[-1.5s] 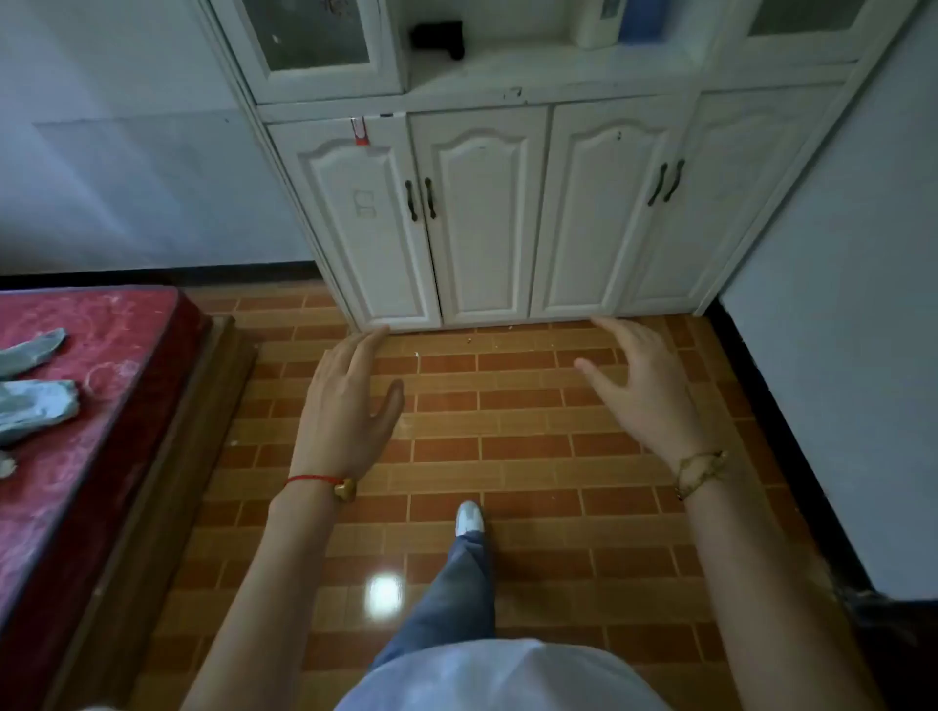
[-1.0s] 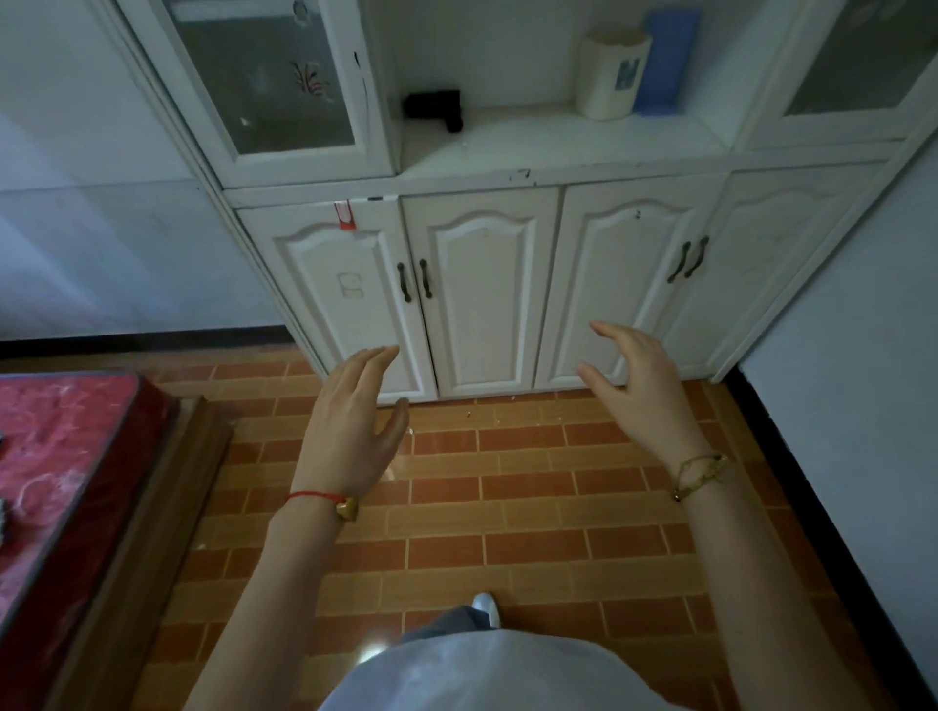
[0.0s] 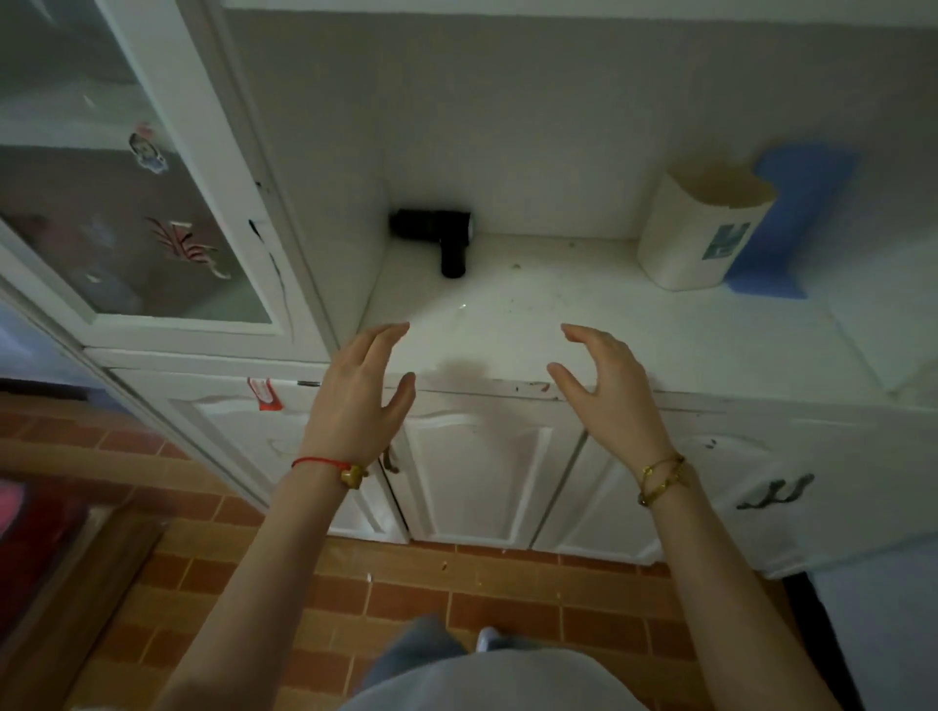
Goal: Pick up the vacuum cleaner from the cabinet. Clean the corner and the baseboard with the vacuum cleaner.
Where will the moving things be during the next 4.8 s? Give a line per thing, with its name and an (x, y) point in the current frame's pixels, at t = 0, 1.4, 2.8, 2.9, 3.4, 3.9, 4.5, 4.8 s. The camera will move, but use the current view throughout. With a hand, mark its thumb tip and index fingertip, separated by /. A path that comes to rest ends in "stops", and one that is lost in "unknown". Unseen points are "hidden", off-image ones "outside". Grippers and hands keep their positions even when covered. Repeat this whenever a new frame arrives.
black handheld vacuum cleaner: (441, 229) (446, 225) (618, 320) (651, 346) outside outside outside outside
left hand: (409, 376)/(403, 327) (420, 317)/(416, 299) (490, 339)/(502, 326) (514, 352)/(528, 339) (723, 491)/(741, 486) outside outside outside
right hand: (551, 364)/(562, 328) (440, 239)/(455, 255) (603, 340)/(593, 345) (640, 360)/(625, 371) (916, 596)/(878, 601) outside outside outside

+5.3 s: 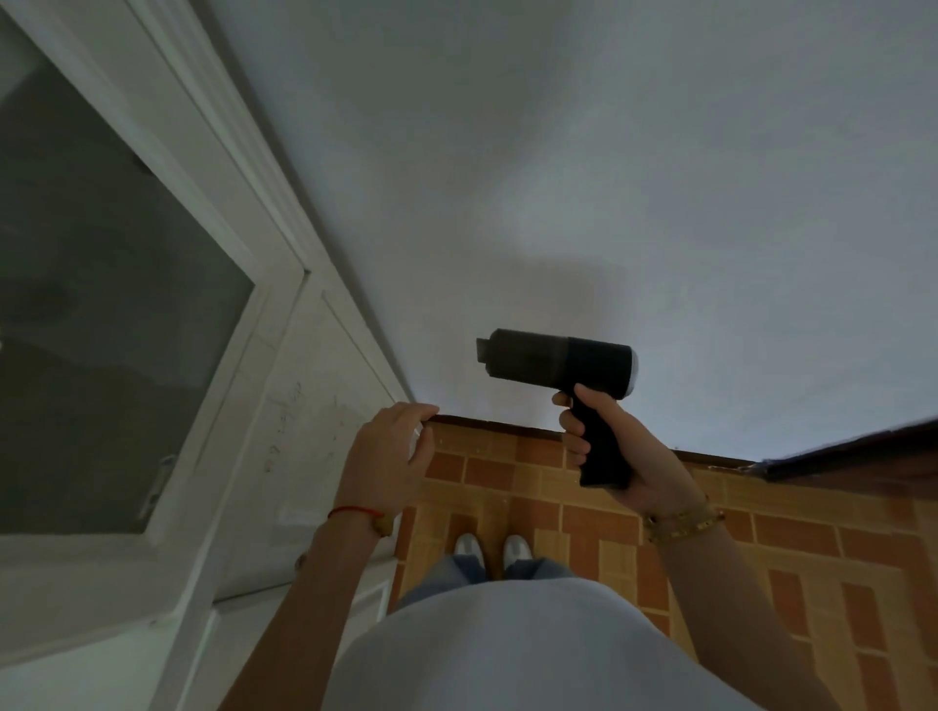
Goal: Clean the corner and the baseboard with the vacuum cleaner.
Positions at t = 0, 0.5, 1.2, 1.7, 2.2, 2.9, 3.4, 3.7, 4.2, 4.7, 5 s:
black handheld vacuum cleaner: (573, 365) (528, 391) (472, 427) (451, 427) (440, 432) (441, 428) (440, 429) (457, 430) (429, 444) (419, 463) (421, 461)
left hand: (426, 426)/(434, 406) (424, 426)/(426, 421) (424, 466)/(421, 465) (430, 482)/(424, 467) (429, 481)/(424, 465) (428, 481)/(424, 466) (429, 481)/(424, 466) (429, 481)/(424, 466) (420, 503)/(418, 491) (415, 517)/(411, 503) (415, 519)/(411, 506)
right hand: (574, 392)/(554, 401) (523, 397)/(526, 416) (468, 436)/(472, 438) (446, 435)/(453, 426) (435, 440)/(442, 428) (434, 436)/(445, 422) (434, 436)/(444, 421) (451, 437)/(462, 423) (425, 452)/(430, 443) (417, 472)/(420, 467) (418, 472)/(423, 463)

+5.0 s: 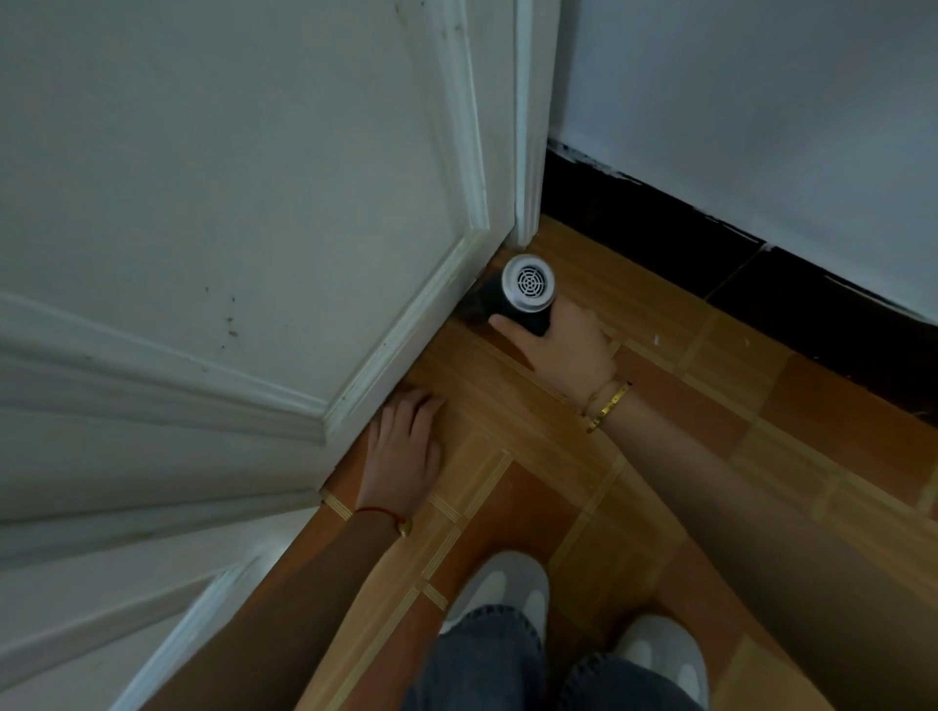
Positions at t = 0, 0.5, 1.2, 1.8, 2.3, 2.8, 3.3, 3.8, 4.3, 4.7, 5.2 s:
black handheld vacuum cleaner: (510, 296) (540, 298) (669, 260) (714, 289) (739, 314) (727, 300) (706, 285) (797, 320) (848, 353) (901, 387) (888, 402)
left hand: (430, 439)/(436, 402) (440, 422)/(446, 388) (525, 367)/(528, 338) (526, 368)/(530, 338) (524, 368)/(529, 340) (525, 369)/(529, 339) (525, 368)/(529, 338) (552, 367)/(550, 337) (590, 380)/(593, 341) stops
right hand: (491, 319)/(513, 307) (524, 315)/(544, 295) (645, 264)/(678, 252) (692, 299)/(730, 278) (713, 329)/(738, 339) (702, 308)/(747, 291) (682, 293)/(721, 275) (770, 324)/(789, 330) (818, 356)/(845, 353) (867, 388)/(896, 392) (857, 411)/(885, 411)

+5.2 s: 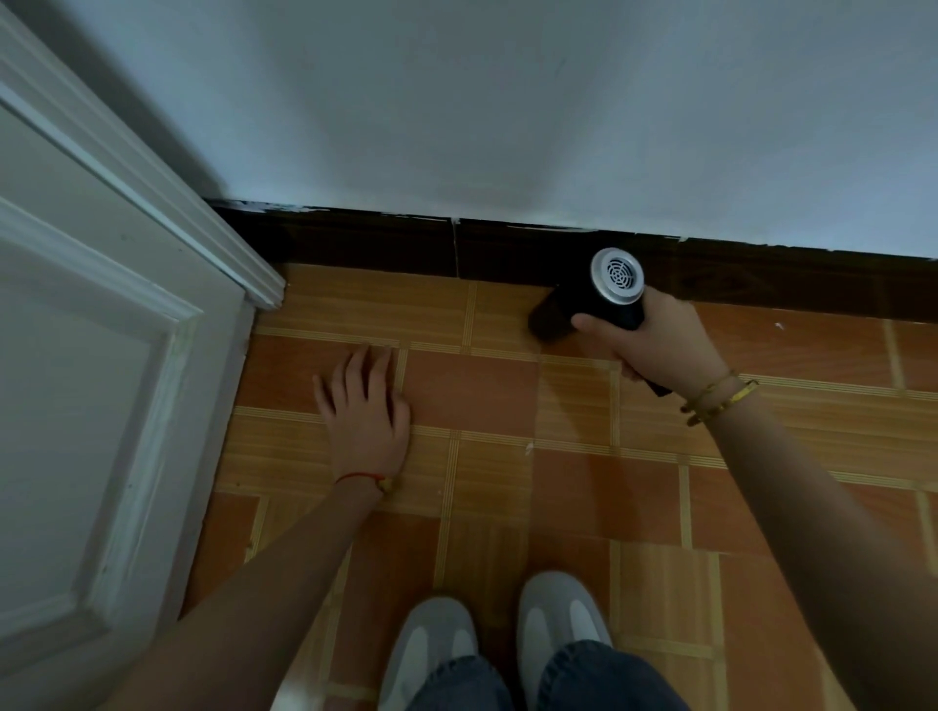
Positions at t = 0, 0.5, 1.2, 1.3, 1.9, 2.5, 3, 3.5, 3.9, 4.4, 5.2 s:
black handheld vacuum cleaner: (595, 299) (572, 371) (481, 454) (480, 445) (485, 384) (541, 290) (584, 291) (617, 294) (651, 296) (650, 299) (647, 354)
left hand: (393, 393)/(382, 356) (394, 393)/(383, 356) (394, 394)/(382, 357) (394, 394)/(382, 356) (393, 392)/(381, 355) (394, 393)/(382, 356) (395, 392)/(382, 355) (396, 393)/(383, 357) (479, 378)/(477, 341) (488, 381)/(485, 346) (488, 383)/(484, 347)
right hand: (578, 318)/(600, 306) (563, 397)/(580, 369) (475, 485)/(476, 434) (471, 474)/(475, 428) (479, 408)/(492, 383) (517, 304)/(554, 272) (558, 305)/(595, 278) (591, 308)/(624, 289) (627, 308)/(664, 296) (626, 309)/(665, 288) (631, 374)/(651, 359)

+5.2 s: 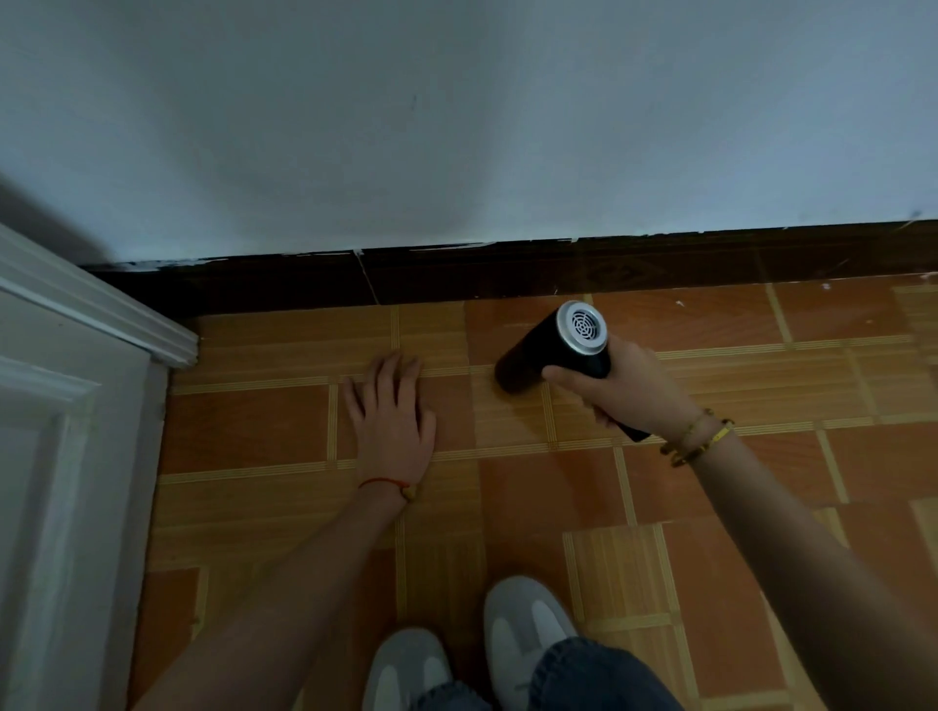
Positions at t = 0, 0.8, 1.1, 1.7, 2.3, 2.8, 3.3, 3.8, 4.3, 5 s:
black handheld vacuum cleaner: (558, 349) (569, 394) (559, 384) (612, 309) (634, 314) (659, 292) (695, 284) (697, 324) (716, 315) (728, 293)
left hand: (422, 401)/(414, 366) (423, 402)/(413, 367) (445, 401)/(435, 367) (491, 394)/(485, 362) (489, 391)/(484, 358) (489, 393)/(484, 356) (532, 417)/(517, 371) (568, 398)/(542, 363) stops
right hand: (547, 370)/(565, 352) (563, 418)/(575, 386) (549, 405)/(564, 382) (592, 325)/(626, 293) (625, 332)/(643, 289) (655, 312)/(664, 269) (691, 307)/(696, 267) (701, 349)/(688, 313) (713, 335)/(714, 292) (720, 311)/(733, 274)

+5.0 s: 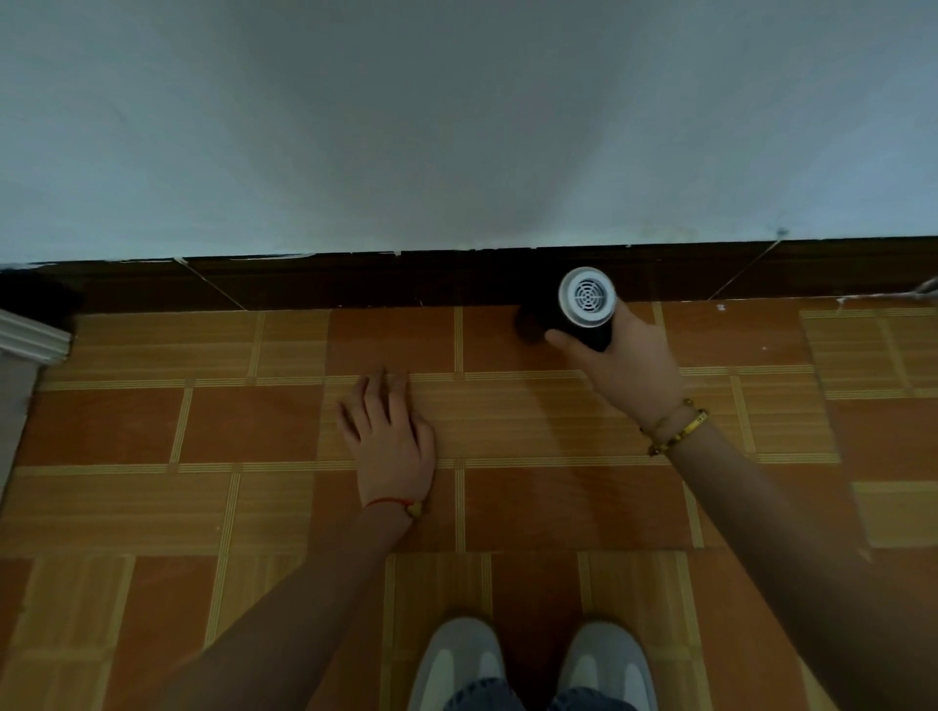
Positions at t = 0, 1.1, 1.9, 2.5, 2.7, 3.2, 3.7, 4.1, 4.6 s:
black handheld vacuum cleaner: (569, 312) (621, 317) (638, 325) (666, 307) (660, 310) (675, 315) (698, 318) (677, 300) (666, 301)
left hand: (414, 416)/(398, 377) (471, 398)/(465, 362) (515, 396)/(508, 363) (517, 397)/(513, 359) (519, 397)/(511, 359) (529, 400)/(522, 358) (564, 392)/(537, 359) stops
right hand: (549, 332)/(584, 292) (597, 336)/(639, 303) (618, 344)/(651, 305) (651, 328)/(677, 282) (652, 330)/(668, 281) (670, 338)/(683, 288) (694, 339)/(702, 293) (676, 319)/(672, 278) (662, 322)/(666, 274)

